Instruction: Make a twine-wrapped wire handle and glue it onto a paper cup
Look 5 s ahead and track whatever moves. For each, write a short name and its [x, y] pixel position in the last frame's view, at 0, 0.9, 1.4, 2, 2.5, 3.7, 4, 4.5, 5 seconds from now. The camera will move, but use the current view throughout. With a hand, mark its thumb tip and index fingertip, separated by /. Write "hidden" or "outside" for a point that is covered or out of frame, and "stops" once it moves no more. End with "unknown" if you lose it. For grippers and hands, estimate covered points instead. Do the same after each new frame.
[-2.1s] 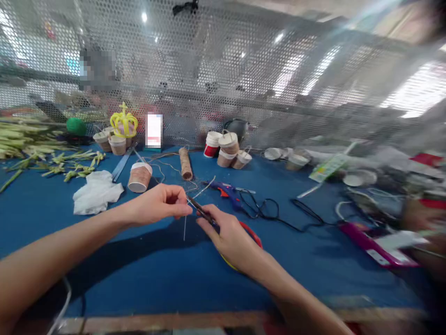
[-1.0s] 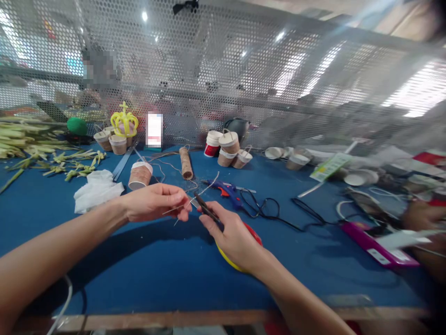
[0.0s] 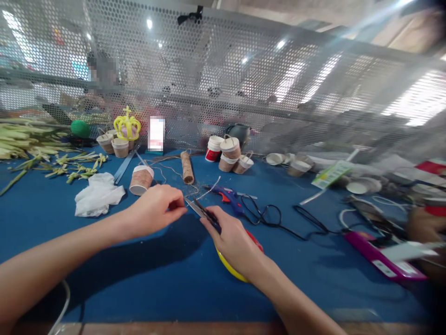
thin silver wire: [195, 201] [198, 202] [195, 197] [196, 204] [201, 207] [204, 204] stops
left hand: [188, 211]/[180, 215] [187, 200]/[195, 214] [189, 210]/[181, 214] [190, 216]/[179, 218] [186, 207]/[192, 228] [185, 222]/[191, 214] [185, 214]/[192, 226] [194, 209]/[191, 214] [195, 212]/[184, 226]
right hand: [201, 217]/[202, 218] [201, 220]/[196, 219] [198, 222]/[197, 220] [195, 227]/[193, 221] [198, 225]/[194, 223] [201, 221]/[198, 221] stops

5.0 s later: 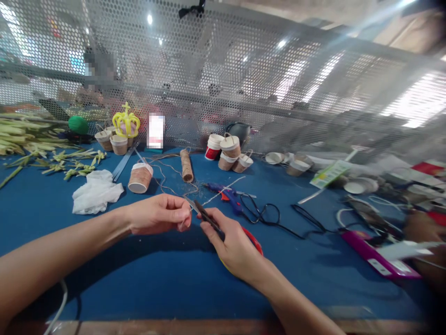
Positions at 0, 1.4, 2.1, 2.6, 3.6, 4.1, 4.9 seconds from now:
thin silver wire: [205, 204] [211, 198] [215, 198] [213, 195] [210, 193] [211, 195] [210, 200]
left hand: [194, 211]/[184, 224] [190, 207]/[191, 225] [191, 207]/[192, 227] [194, 202]/[187, 215] [191, 209]/[182, 216] [191, 205]/[193, 219] [192, 213]/[182, 227]

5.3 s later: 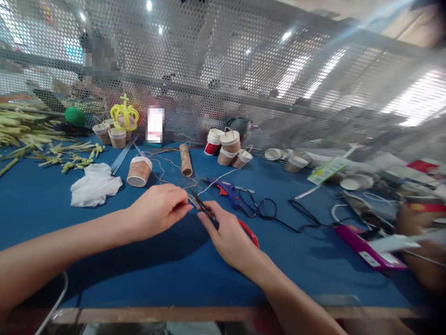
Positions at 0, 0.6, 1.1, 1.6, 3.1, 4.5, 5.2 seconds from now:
thin silver wire: [210, 185] [212, 186] [210, 185] [211, 182] [209, 180] [194, 186] [190, 190]
left hand: [190, 205]/[181, 213] [193, 208]/[191, 219] [190, 211]/[190, 222] [197, 212]/[184, 217] [186, 204]/[182, 211] [190, 191]/[190, 199] [192, 191]/[193, 200]
right hand: [198, 212]/[197, 213] [199, 216]/[193, 214] [198, 218]/[191, 214] [198, 215]/[196, 215] [196, 214]/[195, 215] [211, 204]/[209, 197] [205, 211]/[206, 198]

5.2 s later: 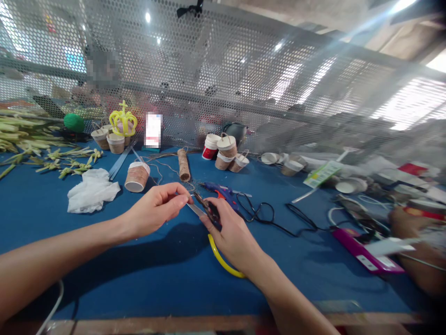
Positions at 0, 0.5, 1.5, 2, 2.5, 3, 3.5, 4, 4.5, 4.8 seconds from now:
thin silver wire: [187, 195] [188, 198] [189, 200] [188, 199] [159, 187] [136, 199] [186, 205] [190, 205] [188, 201] [189, 201]
left hand: [188, 196]/[190, 205] [187, 193]/[186, 207] [190, 198]/[189, 210] [188, 199]/[188, 211] [186, 203]/[186, 211] [182, 203]/[180, 207] [188, 202]/[185, 223] [191, 203]/[191, 217] [187, 203]/[188, 213] [188, 203]/[189, 214]
right hand: [202, 215]/[202, 203] [202, 215]/[204, 202] [203, 217]/[202, 209] [199, 217]/[199, 208] [198, 219]/[197, 222] [196, 221]/[194, 223] [199, 224]/[197, 215] [201, 220]/[200, 212] [200, 218]/[199, 209] [199, 218]/[199, 207]

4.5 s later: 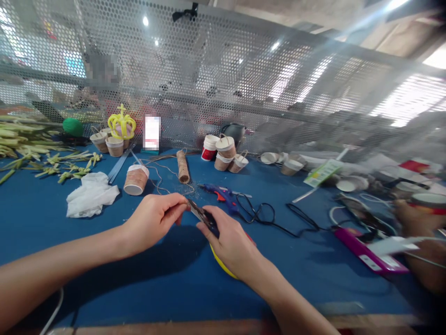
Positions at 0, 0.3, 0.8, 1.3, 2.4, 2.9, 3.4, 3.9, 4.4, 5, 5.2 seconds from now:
thin silver wire: [187, 205] [187, 205] [185, 201] [186, 203] [175, 194] [176, 190] [187, 202] [193, 209] [192, 210] [190, 208] [189, 207]
left hand: [185, 206]/[187, 216] [186, 206]/[187, 217] [186, 200]/[184, 213] [186, 202]/[182, 215] [176, 195]/[177, 199] [178, 191]/[175, 192] [190, 202]/[185, 208] [194, 211]/[189, 217] [195, 208]/[190, 219] [193, 205]/[184, 221] [193, 205]/[183, 220]
right hand: [199, 221]/[198, 212] [198, 221]/[198, 210] [196, 221]/[198, 208] [196, 220]/[198, 210] [204, 166]/[210, 164] [202, 168]/[204, 163] [189, 194]/[190, 198] [197, 200]/[200, 204] [195, 201]/[198, 209] [190, 200]/[192, 204] [189, 202]/[191, 204]

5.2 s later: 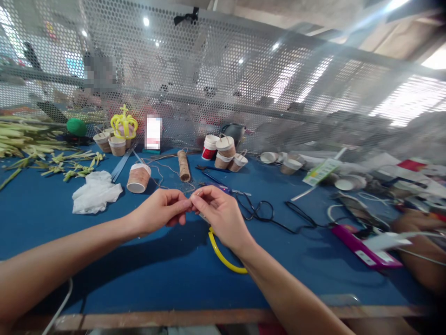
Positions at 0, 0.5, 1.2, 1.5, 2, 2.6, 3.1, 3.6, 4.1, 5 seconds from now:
thin silver wire: [191, 202] [193, 203] [193, 207] [194, 207] [195, 202] [204, 193] [206, 193] [208, 191] [209, 189] [214, 186]
left hand: [195, 200]/[186, 215] [194, 204]/[188, 215] [197, 212]/[188, 221] [198, 209]/[192, 219] [195, 208]/[188, 220] [193, 205]/[189, 217] [193, 205]/[187, 217] [191, 207]/[186, 217] [192, 209]/[186, 218] [187, 206]/[186, 210]
right hand: [191, 197]/[192, 199] [195, 191]/[195, 196] [196, 197]/[198, 200] [197, 194]/[197, 199] [199, 193]/[198, 198] [200, 192]/[199, 197] [204, 191]/[202, 197] [201, 192]/[198, 198] [194, 198]/[197, 202] [199, 191]/[202, 195]

